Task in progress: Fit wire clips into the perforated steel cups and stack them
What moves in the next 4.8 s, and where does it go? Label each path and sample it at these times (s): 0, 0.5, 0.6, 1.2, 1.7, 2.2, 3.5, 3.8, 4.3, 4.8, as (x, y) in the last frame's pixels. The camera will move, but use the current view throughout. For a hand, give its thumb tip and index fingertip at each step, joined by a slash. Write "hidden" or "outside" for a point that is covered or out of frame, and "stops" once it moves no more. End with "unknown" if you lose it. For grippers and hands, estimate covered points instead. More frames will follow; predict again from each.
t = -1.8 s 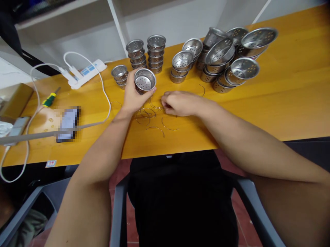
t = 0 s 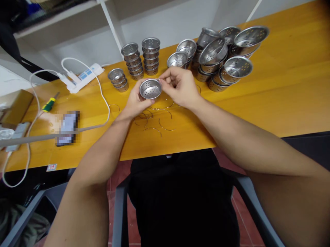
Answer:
small perforated steel cup: (151, 90) (155, 92) (155, 92) (157, 96) (149, 94) (151, 94) (147, 89) stops
stack of medium perforated steel cups: (177, 62) (177, 62) (177, 62) (177, 62) (177, 62) (177, 62) (177, 62) (177, 62) (183, 62) (193, 57)
thin curved wire clip: (159, 82) (160, 85) (160, 85) (158, 88) (155, 92) (155, 92) (150, 91) hidden hidden hidden
left hand: (153, 106)/(150, 81) (158, 107)/(157, 84) (159, 107)/(157, 84) (169, 113)/(160, 87) (158, 106)/(154, 96) (162, 108)/(156, 91) (156, 104)/(149, 82) (156, 102)/(147, 79) (159, 98)/(148, 79) (160, 99)/(149, 80)
right hand: (152, 81)/(159, 83) (154, 88)/(158, 88) (153, 88)/(158, 88) (152, 91)/(157, 89) (151, 100)/(158, 94) (152, 97)/(160, 93) (150, 102)/(148, 94) (156, 88)/(150, 85) (161, 78)/(161, 72) (167, 74)/(170, 69)

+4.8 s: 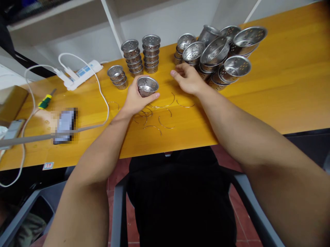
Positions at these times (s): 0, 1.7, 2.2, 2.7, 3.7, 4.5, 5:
small perforated steel cup: (147, 86) (175, 69) (172, 79) (172, 79) (172, 79) hidden hidden
small perforated steel cup: (138, 88) (138, 88) (137, 89) (134, 84) (137, 84) (144, 82) (148, 84)
thin curved wire clip: hidden hidden hidden hidden (151, 103) (160, 82) (161, 80)
left hand: (159, 97)/(148, 78) (153, 88)/(142, 70) (143, 95)/(132, 79) (140, 90)/(129, 76) (145, 89)/(133, 76) (156, 90)/(141, 73) (160, 92)/(147, 74)
right hand: (166, 73)/(169, 67) (161, 76)/(166, 57) (166, 86)/(171, 69) (141, 120)/(146, 104) (155, 105)/(153, 108) (153, 85)/(158, 83) (153, 80)/(161, 81)

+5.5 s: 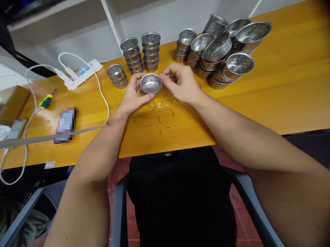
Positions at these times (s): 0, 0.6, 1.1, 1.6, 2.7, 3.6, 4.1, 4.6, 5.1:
thin curved wire clip: (160, 78) (160, 77) (158, 77) (161, 76) (157, 84) (155, 88) (155, 89) (154, 88) (152, 85)
left hand: (154, 98)/(147, 76) (155, 103)/(148, 78) (150, 102)/(149, 76) (155, 104)/(151, 78) (161, 98)/(155, 89) (162, 105)/(156, 88) (162, 105)/(157, 87) (161, 104)/(157, 87) (159, 94)/(149, 75)
right hand: (152, 76)/(162, 81) (151, 74)/(159, 77) (150, 76)/(157, 79) (152, 79)/(161, 81) (151, 86)/(159, 85) (147, 91)/(161, 86) (151, 90)/(161, 87) (153, 90)/(160, 87) (151, 91)/(151, 85)

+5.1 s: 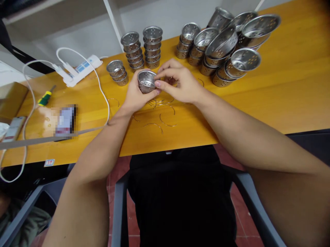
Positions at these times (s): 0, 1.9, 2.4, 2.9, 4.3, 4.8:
small perforated steel cup: (147, 81) hidden (173, 65) stops
small perforated steel cup: (115, 68) hidden (119, 70) (119, 73) (117, 67) (148, 77)
thin curved wire clip: hidden hidden hidden (153, 100) (158, 92) (169, 70)

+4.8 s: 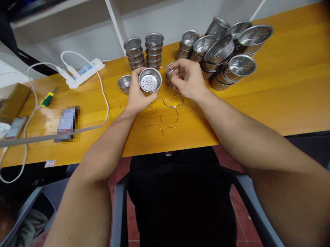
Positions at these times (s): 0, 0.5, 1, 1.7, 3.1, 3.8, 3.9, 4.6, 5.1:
small perforated steel cup: (150, 80) (150, 80) (148, 83) (153, 85) (155, 89) (152, 93) stops
thin curved wire clip: (170, 74) (164, 74) (162, 75) (163, 76) (162, 82) (158, 90) (158, 89) (156, 90) (155, 90)
left hand: (162, 88)/(146, 69) (162, 87)/(146, 71) (164, 90)/(147, 75) (165, 96)/(152, 78) (163, 105)/(157, 80) (161, 99)/(157, 92) (161, 101)/(158, 91) (163, 104)/(157, 88) (163, 103)/(157, 88)
right hand: (160, 73)/(164, 74) (158, 74)/(160, 77) (158, 76)/(159, 78) (156, 76)/(158, 80) (155, 85)/(158, 84) (155, 96)/(161, 92) (151, 94)/(161, 90) (150, 94)/(161, 90) (148, 96)/(160, 91)

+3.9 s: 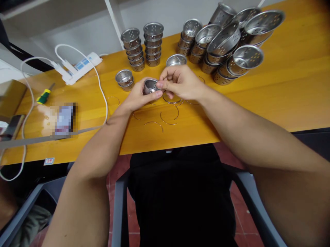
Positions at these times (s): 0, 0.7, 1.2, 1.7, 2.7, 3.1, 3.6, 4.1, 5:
small perforated steel cup: (151, 87) (151, 86) (151, 86) (150, 80) (148, 79) (149, 79) (154, 82) (170, 60) (179, 55)
thin curved wire clip: (157, 84) (155, 85) (153, 86) (157, 78) (153, 80) (150, 83) hidden hidden hidden
left hand: (160, 97)/(157, 86) (163, 100)/(156, 83) (162, 100)/(156, 83) (162, 94)/(153, 72) (159, 90)/(148, 69) (159, 94)/(149, 68) (159, 100)/(152, 67) (161, 92)/(156, 75) (159, 92)/(158, 82)
right hand: (150, 89)/(160, 86) (148, 89)/(160, 86) (146, 91)/(158, 87) (151, 79)/(156, 71) (150, 94)/(152, 85) (150, 98)/(148, 89) (151, 100)/(150, 69) (157, 81)/(159, 49) (171, 65)/(179, 40)

